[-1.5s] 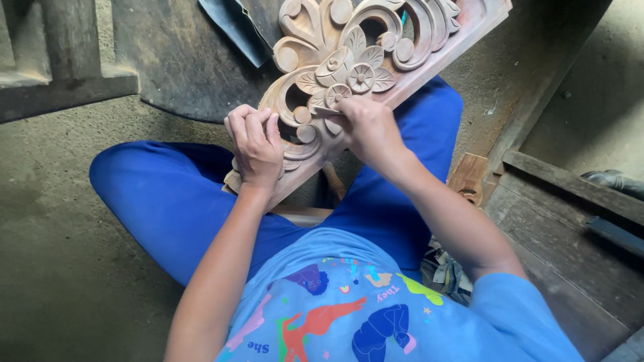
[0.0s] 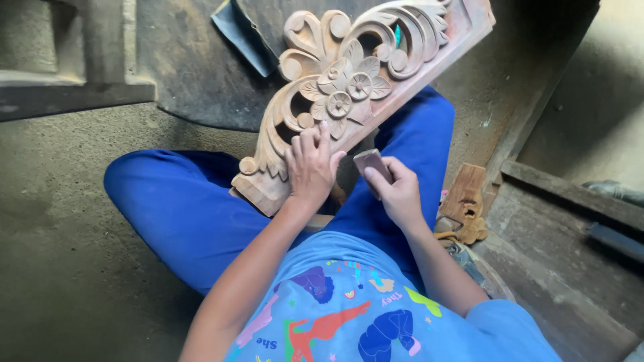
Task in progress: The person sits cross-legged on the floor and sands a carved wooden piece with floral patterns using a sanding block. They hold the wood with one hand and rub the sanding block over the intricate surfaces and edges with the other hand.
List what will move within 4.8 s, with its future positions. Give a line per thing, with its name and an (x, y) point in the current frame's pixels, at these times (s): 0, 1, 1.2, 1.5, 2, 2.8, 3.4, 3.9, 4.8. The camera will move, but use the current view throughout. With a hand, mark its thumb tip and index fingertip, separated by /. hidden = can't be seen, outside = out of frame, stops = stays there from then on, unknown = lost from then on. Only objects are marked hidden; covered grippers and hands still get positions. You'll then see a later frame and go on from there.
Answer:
carved wooden floral panel: (342, 97) (350, 102) (331, 121) (319, 134) (323, 140) (318, 136) (318, 135) (317, 139) (334, 118)
folded pink sandpaper: (370, 167) (213, 52) stops
dark gray sandpaper: (245, 37) (435, 104) (471, 118) (349, 118) (304, 103) (287, 118) (315, 97) (361, 64) (425, 146)
left hand: (345, 151)/(323, 122) (252, 178)/(257, 166) (209, 178)/(192, 221) (185, 179)/(175, 249) (190, 184)/(169, 255) (184, 175)/(161, 235) (182, 174)/(162, 245) (188, 179)/(160, 245) (217, 170)/(214, 174)
right hand: (367, 171)/(368, 171) (432, 78)/(431, 80) (460, 103)/(463, 101) (327, 141)/(338, 126) (293, 118)/(307, 104) (287, 145)/(283, 132) (299, 107)/(299, 104) (325, 147)/(324, 143) (421, 128)/(422, 126)

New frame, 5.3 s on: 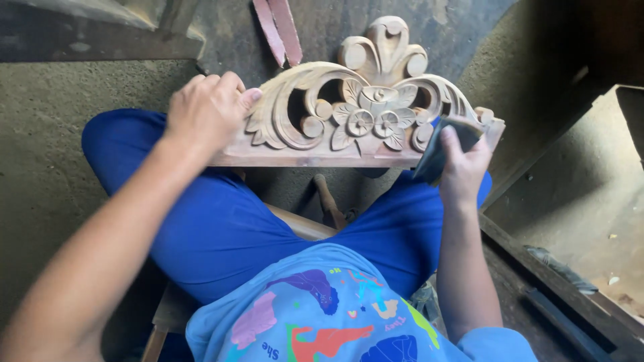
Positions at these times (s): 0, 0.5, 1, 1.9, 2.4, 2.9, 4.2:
folded pink sandpaper: (279, 30) (299, 78) (317, 122) (332, 116) (329, 121) hidden (331, 4)

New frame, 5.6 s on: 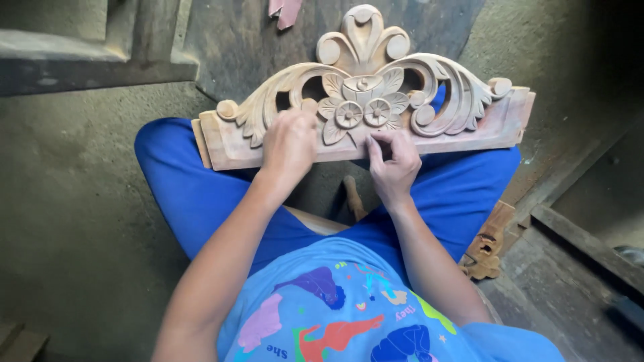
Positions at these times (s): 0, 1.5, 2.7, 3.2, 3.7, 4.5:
dark gray sandpaper: hidden (336, 172) (304, 173) (318, 167) (320, 122) hidden
left hand: (311, 122)/(310, 120) (332, 174)/(328, 135) (297, 155)/(298, 154) (321, 157)/(319, 155) (318, 123)/(320, 116) (324, 122)/(324, 122)
right hand: (368, 133)/(372, 133) (341, 152)/(335, 146) (307, 186)/(306, 169) (326, 159)/(329, 158) (366, 118)/(374, 118) (360, 118)/(368, 126)

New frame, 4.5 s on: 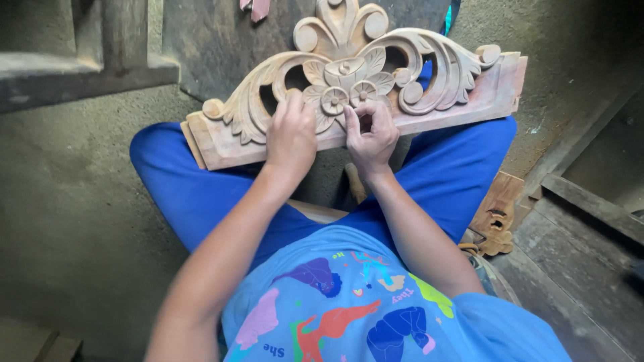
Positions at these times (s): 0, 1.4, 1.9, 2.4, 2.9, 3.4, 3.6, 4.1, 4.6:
dark gray sandpaper: hidden (307, 131) (311, 127) (312, 135) (313, 114) (345, 201) (349, 200) (354, 205) (359, 190)
left hand: (312, 113)/(312, 114) (254, 75)/(245, 77) (255, 70)/(244, 79) (256, 73)/(246, 81) (256, 70)/(248, 77) (303, 133)/(302, 110) (308, 131)/(307, 114) (325, 149)/(311, 118) (301, 130)/(296, 123)
right hand: (345, 106)/(355, 113) (301, 128)/(313, 136) (304, 127)/(309, 122) (304, 134)/(311, 133) (311, 123)/(308, 123) (332, 194)/(339, 189) (335, 188)/(343, 186) (343, 192)/(342, 188) (352, 178)/(352, 169)

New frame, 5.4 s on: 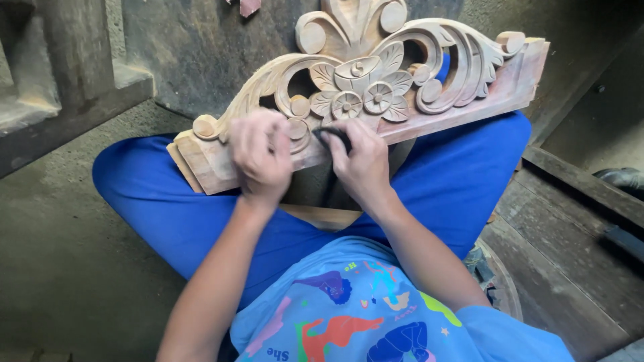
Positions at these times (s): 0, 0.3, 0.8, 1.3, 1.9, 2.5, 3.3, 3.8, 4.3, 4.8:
dark gray sandpaper: (332, 136) (321, 127) (321, 132) (321, 125) (329, 137) (433, 144) (396, 136) (390, 139) (386, 137) (412, 141)
left hand: (285, 123)/(284, 119) (264, 101)/(265, 95) (256, 102)/(267, 98) (255, 103)/(266, 100) (261, 107)/(271, 104) (328, 113)/(311, 87) (317, 65)/(296, 45) stops
right hand: (325, 134)/(328, 132) (320, 123)/(319, 122) (318, 129)/(315, 127) (313, 130)/(311, 126) (318, 145)/(319, 143) (433, 140)/(425, 134) (404, 139)/(391, 129) (401, 137)/(390, 129) (403, 139)/(388, 129) (426, 127)/(417, 124)

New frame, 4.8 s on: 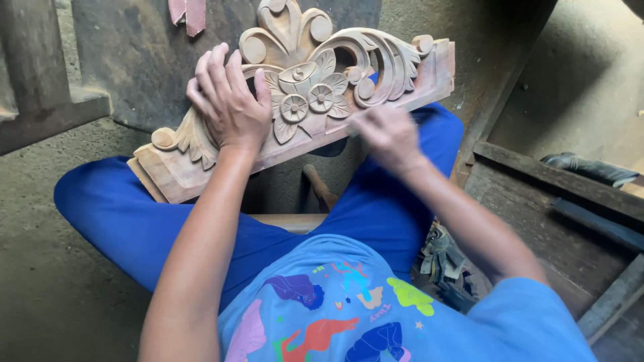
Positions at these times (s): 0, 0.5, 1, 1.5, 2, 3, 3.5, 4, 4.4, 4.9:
carved wooden floral panel: (305, 98) (305, 96) (307, 99) (302, 95) (316, 82) (323, 87) (320, 90) (319, 89) (317, 86) (316, 95)
dark gray sandpaper: (354, 129) (340, 131) (421, 124) (408, 75) (358, 100) (408, 128) (372, 125) (366, 128) (366, 127) (379, 133)
left hand: (260, 69)/(238, 53) (259, 67)/(238, 52) (258, 70)/(239, 61) (250, 96)/(220, 91) (280, 13)/outside (280, 13)/outside (283, 47)/(259, 13) stops
right hand: (364, 115)/(355, 113) (353, 121)/(346, 120) (412, 125)/(409, 118) (397, 73)/(397, 73) (350, 100)/(355, 100) (390, 111)/(394, 105) (360, 114)/(362, 111) (353, 105)/(355, 100) (355, 109)/(358, 110) (360, 109)/(367, 113)

